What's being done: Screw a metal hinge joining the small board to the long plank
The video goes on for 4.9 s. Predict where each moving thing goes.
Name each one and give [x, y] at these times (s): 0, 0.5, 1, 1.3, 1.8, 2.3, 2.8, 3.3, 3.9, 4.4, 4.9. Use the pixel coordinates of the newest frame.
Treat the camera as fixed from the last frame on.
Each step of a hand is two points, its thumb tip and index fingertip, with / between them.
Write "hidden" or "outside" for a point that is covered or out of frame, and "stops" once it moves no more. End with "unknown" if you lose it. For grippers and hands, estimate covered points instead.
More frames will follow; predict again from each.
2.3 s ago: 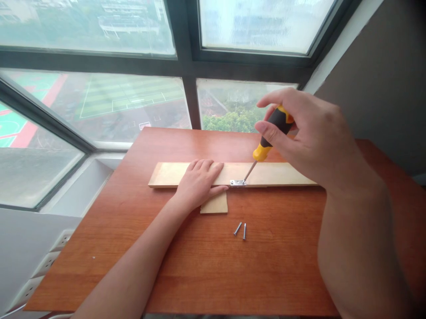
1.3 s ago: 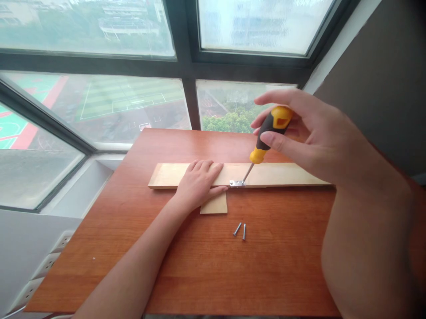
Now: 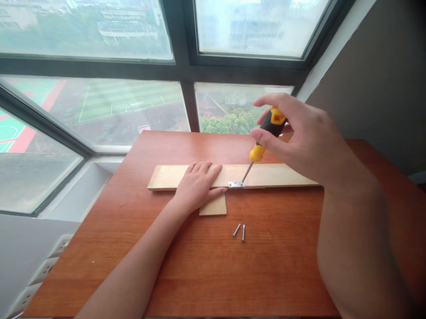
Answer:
right hand: [263, 136]/[254, 106] [261, 146]/[249, 108] [260, 138]/[254, 111] [261, 142]/[252, 108] [258, 137]/[254, 104] [260, 144]/[250, 110] [259, 136]/[255, 105] [262, 142]/[252, 106] [258, 137]/[254, 115] [253, 137]/[259, 121] [255, 137]/[257, 117]

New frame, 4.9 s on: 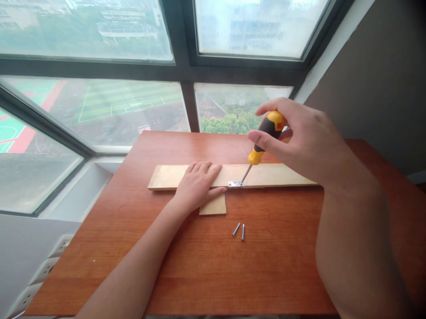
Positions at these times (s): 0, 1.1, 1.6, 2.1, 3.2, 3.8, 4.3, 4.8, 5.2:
right hand: [253, 137]/[256, 117] [272, 135]/[259, 115] [261, 142]/[255, 121] [259, 139]/[259, 122] [264, 141]/[256, 117] [263, 144]/[253, 123] [260, 141]/[251, 119] [259, 144]/[252, 118] [259, 140]/[255, 113]

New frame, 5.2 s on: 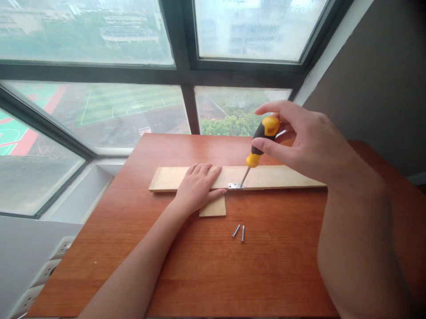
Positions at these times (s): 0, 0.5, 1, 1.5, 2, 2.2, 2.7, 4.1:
right hand: [257, 143]/[253, 117] [255, 145]/[253, 121] [253, 144]/[253, 119] [253, 142]/[251, 117] [257, 145]/[246, 121] [262, 152]/[251, 119] [260, 147]/[254, 124] [256, 142]/[257, 123]

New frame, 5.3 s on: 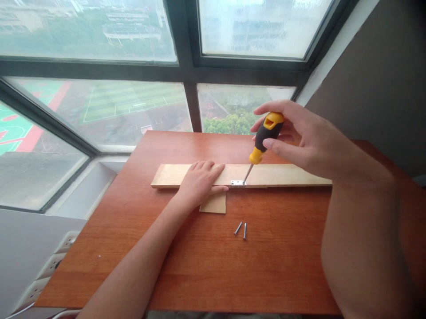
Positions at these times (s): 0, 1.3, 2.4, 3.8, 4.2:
right hand: [266, 144]/[253, 116] [262, 142]/[253, 116] [262, 135]/[258, 116] [261, 135]/[256, 115] [266, 126]/[261, 102]

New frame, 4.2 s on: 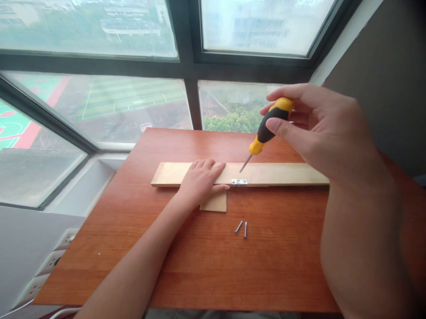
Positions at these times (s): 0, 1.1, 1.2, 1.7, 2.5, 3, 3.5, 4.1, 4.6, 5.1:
yellow and black screwdriver: [265, 133] [254, 140] [256, 139] [257, 139] [256, 142] [253, 140] [250, 139] stops
right hand: [271, 123]/[266, 97] [259, 131]/[252, 109] [261, 130]/[253, 108] [261, 129]/[256, 107] [248, 132]/[252, 114] [250, 134]/[249, 108] [253, 135]/[242, 107] [248, 136]/[244, 109] [248, 130]/[242, 103] [253, 133]/[239, 102]

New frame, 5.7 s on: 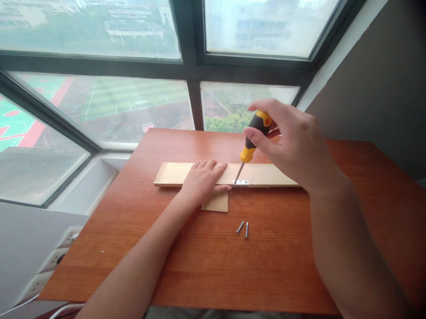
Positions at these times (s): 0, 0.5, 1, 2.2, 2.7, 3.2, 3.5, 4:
right hand: [251, 132]/[245, 109] [252, 132]/[249, 107] [254, 138]/[243, 108] [253, 137]/[242, 111] [241, 138]/[245, 114] [246, 141]/[241, 114] [239, 140]/[245, 117] [245, 141]/[240, 115]

